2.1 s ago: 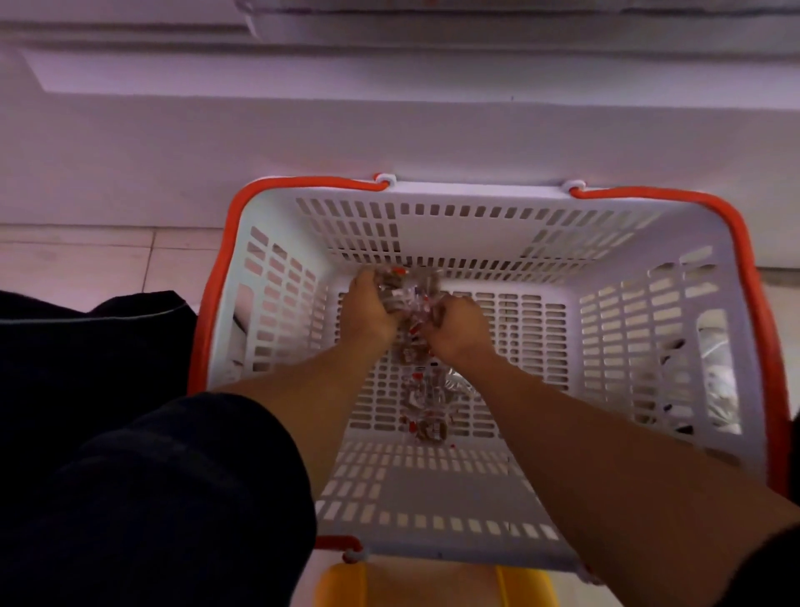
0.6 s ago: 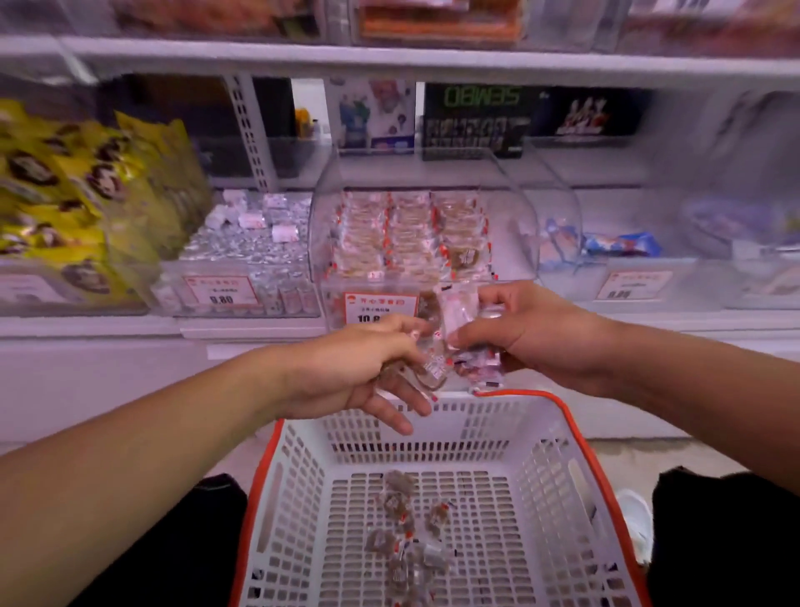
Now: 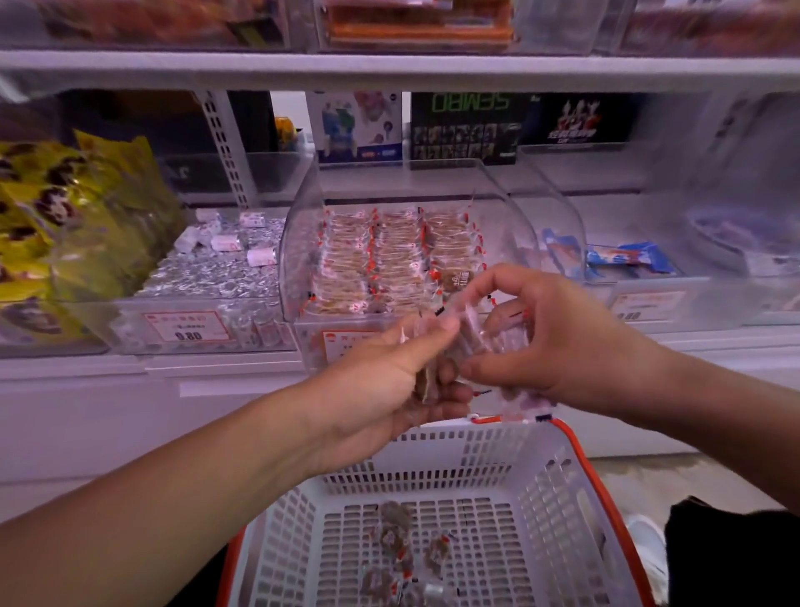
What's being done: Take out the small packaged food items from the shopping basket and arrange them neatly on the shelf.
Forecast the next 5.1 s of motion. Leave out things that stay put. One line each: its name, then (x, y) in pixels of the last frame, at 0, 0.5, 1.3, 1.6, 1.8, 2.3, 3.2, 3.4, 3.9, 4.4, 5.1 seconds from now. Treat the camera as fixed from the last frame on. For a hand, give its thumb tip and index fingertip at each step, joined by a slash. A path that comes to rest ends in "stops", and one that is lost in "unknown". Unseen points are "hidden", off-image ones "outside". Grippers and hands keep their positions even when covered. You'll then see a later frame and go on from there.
bunch of clear-wrapped brown snack packets: (465, 357) (454, 363) (445, 378) (447, 374) (442, 360) (451, 378) (434, 378) (432, 390) (466, 360) (485, 224) (458, 255)
left hand: (466, 321)/(470, 337) (462, 336)/(476, 336) (458, 330)/(496, 350) (456, 327)/(487, 346) (458, 315)/(485, 326) (474, 333)/(504, 339) (495, 402)/(500, 380) (473, 449)/(485, 411) (477, 414)/(481, 355) (370, 225)/(394, 241) (385, 279)/(382, 274)
right hand: (460, 375)/(459, 319) (460, 340)/(453, 315) (469, 360)/(448, 299) (461, 329)/(433, 305) (472, 319)/(440, 283) (432, 460)/(418, 279) (453, 464)/(415, 302) (473, 397)/(420, 290) (476, 394)/(444, 336) (486, 255)/(483, 215) (463, 281)/(447, 253)

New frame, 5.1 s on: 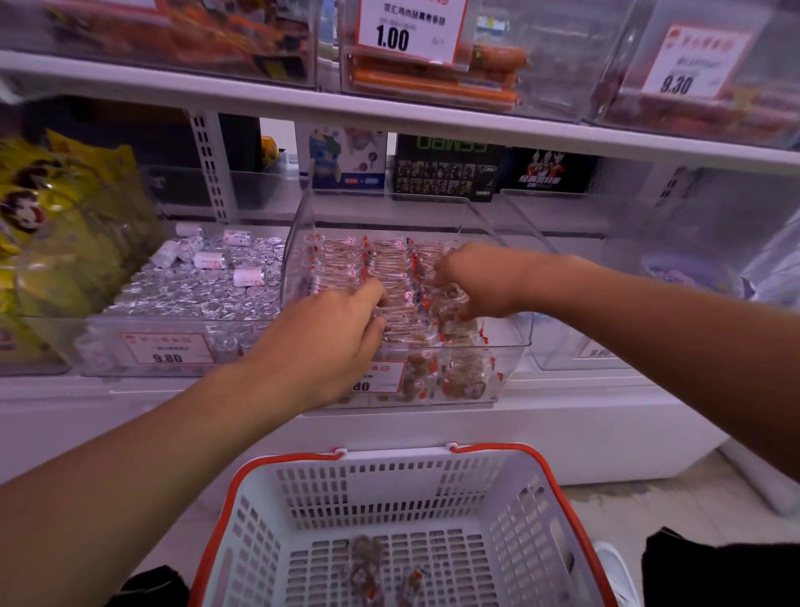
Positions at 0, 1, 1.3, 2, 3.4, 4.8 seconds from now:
bunch of clear-wrapped brown snack packets: outside outside outside (383, 601) (502, 411) (508, 393)
left hand: (387, 310)/(383, 304) (388, 487)/(360, 482) outside outside/(356, 599) (472, 361)/(482, 390) (473, 442)/(475, 376)
right hand: (454, 313)/(438, 285) (415, 439)/(402, 433) outside/(449, 578) outside/(409, 602) (451, 410)/(467, 389) (490, 422)/(459, 376)

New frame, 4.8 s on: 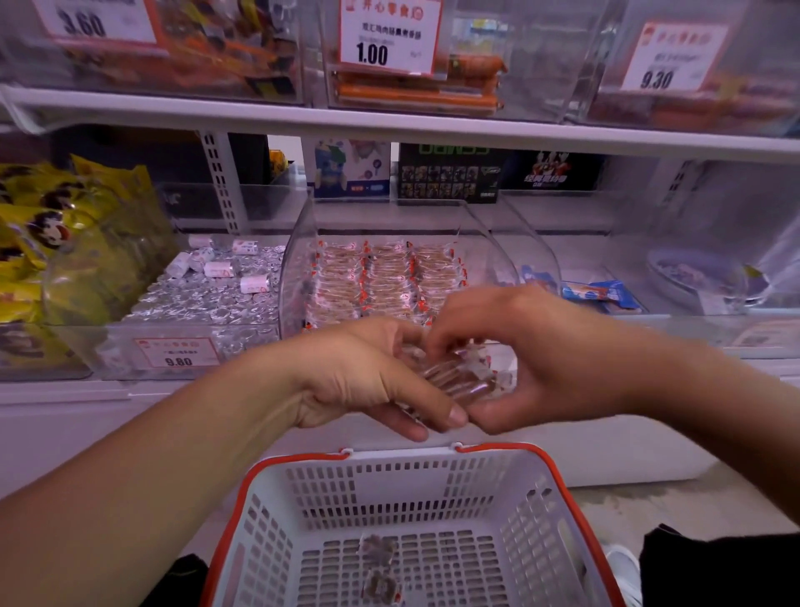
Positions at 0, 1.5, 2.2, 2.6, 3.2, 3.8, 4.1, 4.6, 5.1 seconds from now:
bunch of clear-wrapped brown snack packets: (380, 583) (380, 583) (380, 583) (383, 587) (399, 604) outside outside outside outside
left hand: (455, 433)/(462, 372) (407, 355)/(396, 367) outside/(359, 538) (372, 603)/(386, 554) (385, 606)/(371, 565) (372, 606)/(363, 572) outside outside outside
right hand: (471, 414)/(441, 370) (456, 322)/(467, 332) outside outside outside outside outside outside outside

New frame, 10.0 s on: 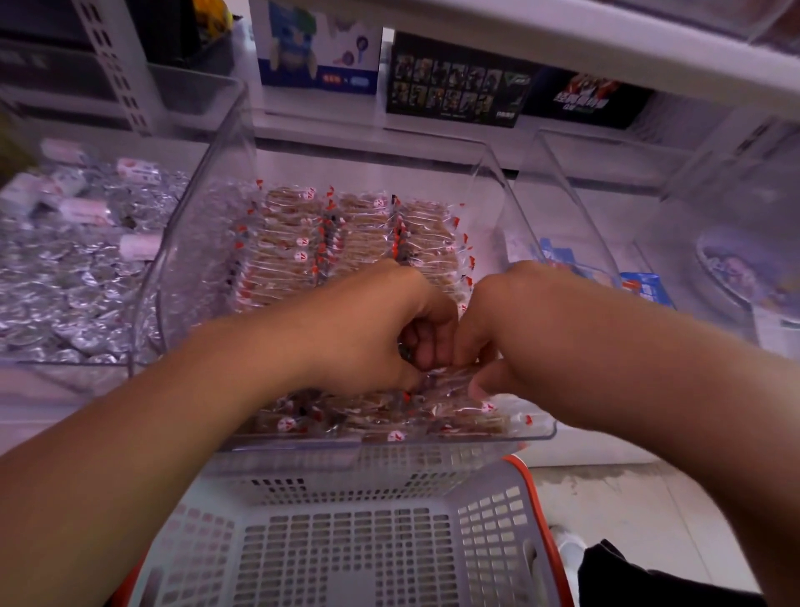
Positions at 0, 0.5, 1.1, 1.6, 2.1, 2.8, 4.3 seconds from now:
single clear-wrapped brown snack packet: hidden (496, 317) (423, 394) (387, 414) (372, 428) (374, 428) hidden
left hand: (413, 376)/(437, 366) (439, 399)/(456, 339) (360, 444)/(376, 364) (350, 420)/(374, 362) (370, 432)/(387, 356) (372, 433)/(372, 354) (349, 321)/(359, 265)
right hand: (460, 373)/(447, 354) (489, 348)/(505, 323) (440, 401)/(429, 383) (398, 412)/(395, 408) (361, 433)/(361, 432) (380, 453)/(411, 403) (346, 326)/(356, 262)

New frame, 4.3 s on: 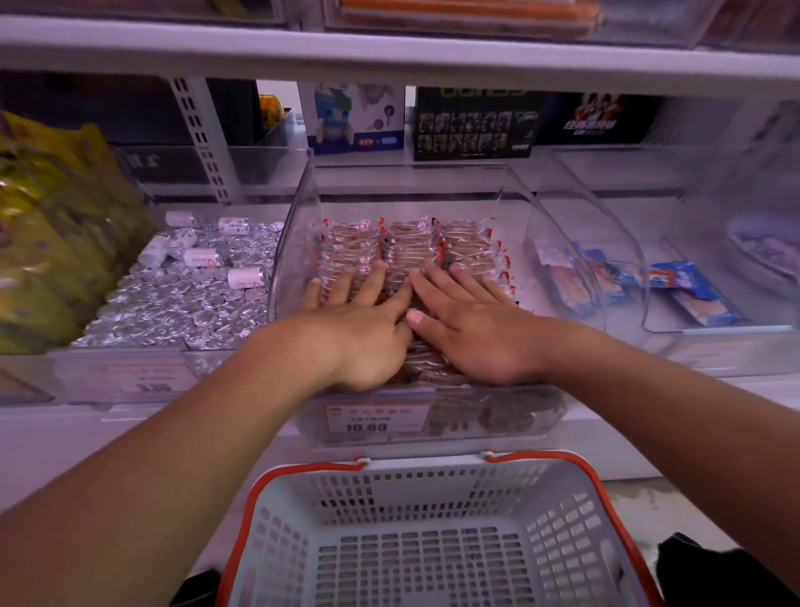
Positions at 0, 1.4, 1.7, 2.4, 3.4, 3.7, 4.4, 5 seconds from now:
clear plastic bin with 10.80 price tag: (419, 300) (419, 300) (419, 300) (419, 300) (419, 300) (419, 305) (418, 272) (424, 286)
left hand: (408, 313)/(411, 271) (409, 323)/(398, 310) (384, 401)/(369, 395) (393, 428)/(384, 364) (409, 437)/(403, 323) (369, 436)/(366, 391) (340, 349)/(353, 330) (374, 399)/(377, 321)
right hand: (407, 314)/(408, 268) (436, 324)/(432, 292) (451, 359)/(435, 371) (415, 379)/(380, 363) (427, 393)/(402, 334) (515, 445)/(506, 396) (493, 342)/(489, 330) (488, 401)/(470, 324)

